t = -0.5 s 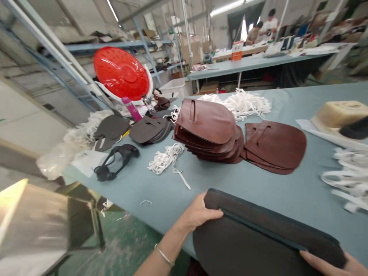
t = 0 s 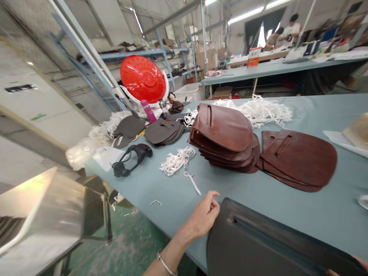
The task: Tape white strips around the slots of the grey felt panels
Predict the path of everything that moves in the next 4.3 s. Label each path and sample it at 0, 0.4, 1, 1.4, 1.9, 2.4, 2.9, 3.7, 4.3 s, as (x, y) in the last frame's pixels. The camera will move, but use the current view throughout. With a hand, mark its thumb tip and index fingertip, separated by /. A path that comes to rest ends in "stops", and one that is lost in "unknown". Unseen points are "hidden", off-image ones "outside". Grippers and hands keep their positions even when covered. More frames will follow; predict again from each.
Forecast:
grey felt panel with slot: (277, 271) outside stops
white strip: (193, 183) (218, 200) (263, 237) (264, 244) (270, 253) (272, 253) (272, 249) (267, 246) (267, 246)
left hand: (214, 207)/(219, 196) (216, 202)/(218, 204) (252, 230)/(249, 239) (237, 222)/(234, 230) (241, 227)/(240, 228) (240, 230)/(236, 234) (232, 224)/(231, 230) (233, 225)/(230, 228) (236, 248)/(255, 240)

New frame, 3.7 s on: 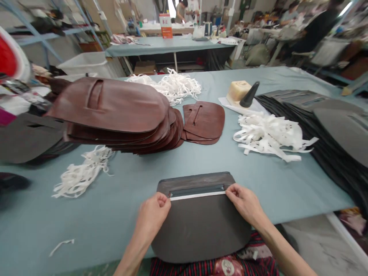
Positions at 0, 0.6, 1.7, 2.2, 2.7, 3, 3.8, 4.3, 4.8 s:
grey felt panel with slot: (200, 218) (200, 218) (181, 203) (169, 205) (172, 198) (171, 197) (173, 199) (186, 210) (185, 207)
white strip: (198, 195) (197, 196) (184, 193) (182, 185) (180, 184) (189, 188) (184, 186) (190, 190) (190, 190)
left hand: (168, 200)/(167, 204) (174, 217)/(186, 200) (167, 199)/(157, 186) (150, 184)/(145, 172) (158, 191)/(155, 186) (154, 193)/(156, 184) (158, 192)/(164, 182) (159, 192)/(166, 183) (161, 192)/(168, 184)

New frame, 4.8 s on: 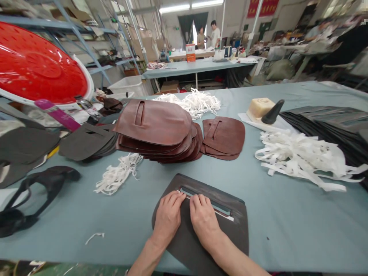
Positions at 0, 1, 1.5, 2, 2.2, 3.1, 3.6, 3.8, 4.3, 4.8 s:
grey felt panel with slot: (202, 224) (227, 244) stops
white strip: (206, 206) (222, 222) stops
wide white strip: hidden hidden hidden (277, 172) (282, 181) (220, 189) (220, 209) (219, 204) stops
left hand: (179, 204)/(186, 196) (192, 213)/(189, 198) (210, 222)/(204, 209) (273, 182)/(279, 174) (274, 180)/(273, 187) (210, 187)/(207, 194) (192, 201)/(190, 209) (189, 198)/(187, 205) stops

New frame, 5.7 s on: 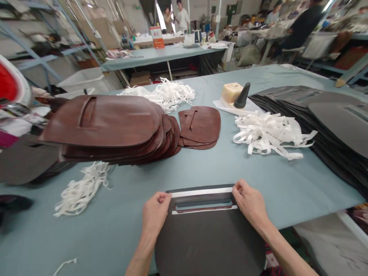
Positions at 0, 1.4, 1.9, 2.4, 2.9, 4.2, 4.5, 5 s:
grey felt panel with slot: (208, 232) (201, 231) (197, 229) (201, 236) (199, 234) stops
left hand: (170, 194)/(169, 201) (178, 204)/(177, 192) (170, 203)/(168, 188) (172, 203)/(174, 187) (193, 205)/(196, 193) (198, 207)/(195, 192) stops
right hand: (236, 188)/(236, 192) (207, 192)/(209, 192) (174, 194)/(170, 191) (223, 201)/(216, 195) (211, 194)/(211, 195) (222, 194)/(220, 197) (210, 191)/(210, 193) (199, 194)/(198, 195)

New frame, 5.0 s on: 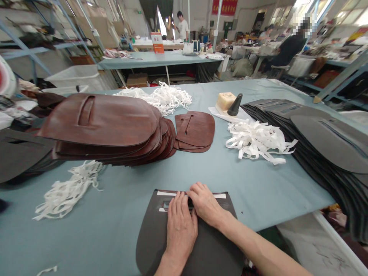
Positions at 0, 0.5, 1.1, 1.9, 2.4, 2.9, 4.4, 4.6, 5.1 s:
grey felt panel with slot: (190, 235) (190, 235) (186, 235) (183, 205) (176, 204) (175, 199) stops
wide white strip: (190, 195) (194, 197) (187, 197) (182, 227) stops
small bunch of white strips: (68, 190) (68, 190) (68, 190) (68, 190) (68, 190) (107, 196) (89, 202) stops
left hand: (190, 210)/(188, 196) (191, 209)/(193, 194) (167, 206)/(167, 192) (161, 217)/(162, 199) (135, 203)/(137, 190) (94, 213)/(99, 204) (168, 213)/(170, 223) (163, 203)/(166, 208) (155, 215)/(158, 210)
right hand: (192, 196)/(191, 197) (217, 199)/(217, 201) (208, 203)/(206, 199) (201, 203)/(199, 191) unknown

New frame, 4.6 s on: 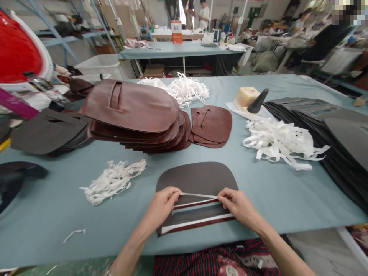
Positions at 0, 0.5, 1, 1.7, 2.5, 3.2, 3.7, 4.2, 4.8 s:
grey felt panel with slot: (197, 195) (197, 195) (197, 195) (197, 195) (197, 195) (193, 183) (188, 185) stops
white strip: (199, 195) (195, 199) (193, 202) (194, 201) (195, 201) (188, 196) (186, 198) (184, 197) (193, 201)
left hand: (179, 191)/(181, 196) (171, 201)/(174, 197) (162, 206)/(163, 211) (161, 206)/(161, 210) (163, 214)/(171, 204) (178, 213)/(182, 197) (169, 208)/(169, 196) (169, 209)/(169, 197) (165, 210)/(165, 192)
right hand: (220, 195)/(220, 202) (221, 195)/(217, 195) (223, 200)/(224, 205) (223, 197)/(225, 203) (228, 199)/(227, 202) (203, 204)/(199, 203) (205, 192)/(205, 198) (202, 191)/(201, 197) (169, 200)/(163, 197)

